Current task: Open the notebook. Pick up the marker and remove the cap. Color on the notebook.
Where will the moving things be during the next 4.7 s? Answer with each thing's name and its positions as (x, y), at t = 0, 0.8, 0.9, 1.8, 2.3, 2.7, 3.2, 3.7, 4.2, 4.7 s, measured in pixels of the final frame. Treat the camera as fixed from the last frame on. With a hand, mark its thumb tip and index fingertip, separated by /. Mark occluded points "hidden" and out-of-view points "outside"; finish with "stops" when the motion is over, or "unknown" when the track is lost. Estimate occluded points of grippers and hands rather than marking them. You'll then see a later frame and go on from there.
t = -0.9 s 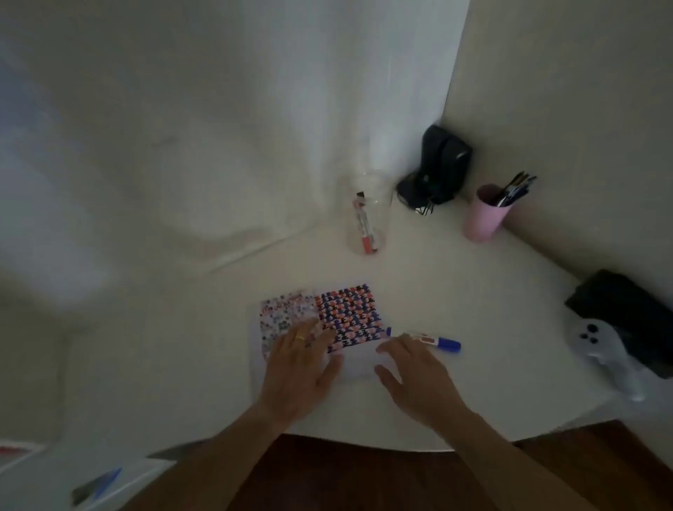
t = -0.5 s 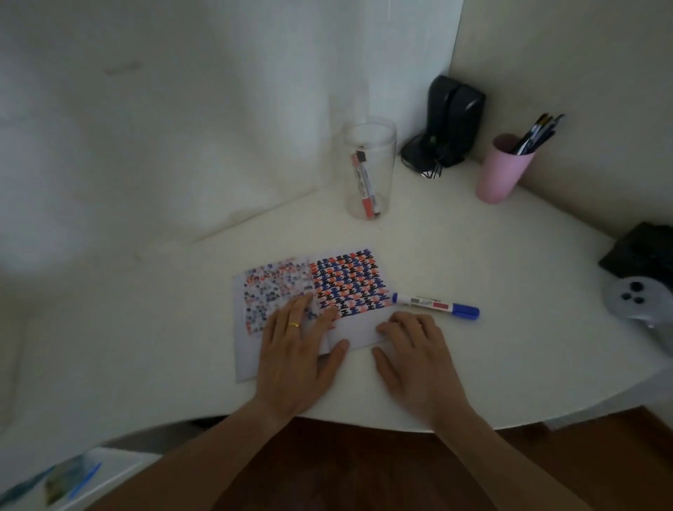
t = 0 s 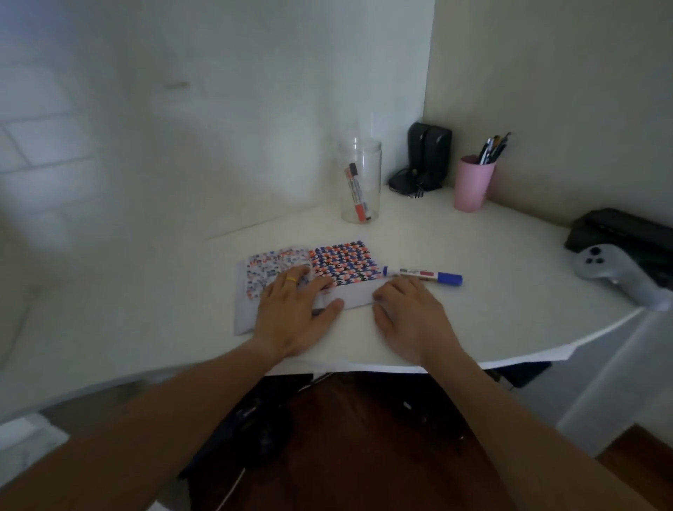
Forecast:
white marker with blue end: (419, 275) (419, 275) (416, 274) (347, 231) (358, 228) (356, 230) (377, 227) (363, 255) (362, 266) (369, 269)
blue marker cap: (449, 279) hidden hidden (340, 261) (330, 246) (332, 245) (311, 243) (319, 267) stops
left hand: (338, 300)/(329, 282) (336, 300)/(328, 280) (335, 299)/(329, 281) (327, 266)/(328, 253) (331, 243)/(329, 253) (331, 244)/(324, 257) (315, 241)/(310, 254) (323, 265)/(321, 263) stops
right hand: (379, 306)/(381, 302) (424, 286)/(410, 262) (433, 284)/(422, 255) (334, 246)/(336, 251) (335, 229)/(335, 243) (332, 228)/(332, 246) (356, 223)/(355, 238) (333, 267)/(335, 268) (332, 276)/(335, 273) (339, 280)/(340, 277)

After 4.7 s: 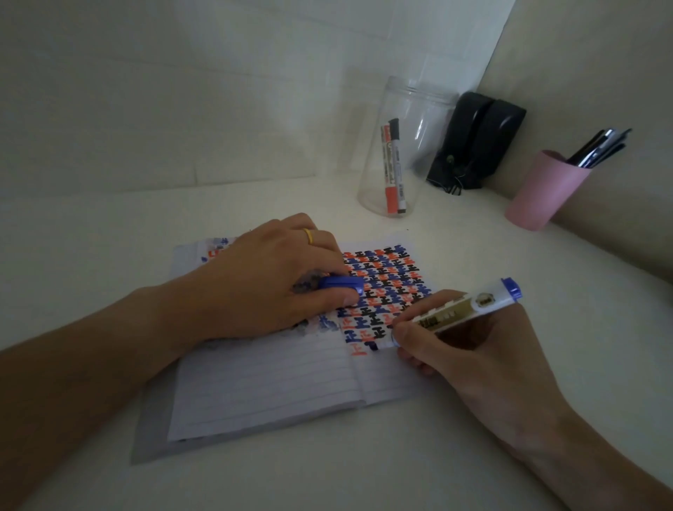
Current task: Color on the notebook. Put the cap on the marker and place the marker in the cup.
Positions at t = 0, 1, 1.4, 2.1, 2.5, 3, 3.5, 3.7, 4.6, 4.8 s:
white marker with blue end: (450, 315) (450, 316) (495, 252) (437, 227) (422, 224) (396, 231) (416, 222) (400, 222) (429, 152) outside
blue marker cap: (342, 283) (342, 284) (342, 283) (329, 244) (322, 239) (336, 243) (364, 251) (346, 254) (401, 206) (461, 9)
left hand: (364, 291)/(352, 282) (362, 293)/(351, 282) (362, 291)/(351, 281) (340, 246)/(343, 251) (331, 246)/(333, 237) (347, 252)/(353, 223) (373, 259)/(363, 245) (360, 258)/(348, 250) (333, 222)/(329, 211) (331, 228)/(329, 216)
right hand: (394, 331)/(399, 327) (397, 331)/(400, 329) (448, 258)/(433, 261) (423, 221)/(418, 220) (428, 222)/(410, 217) (404, 234)/(400, 211) (427, 214)/(454, 200) (406, 218)/(439, 203) (432, 139)/(452, 94) outside

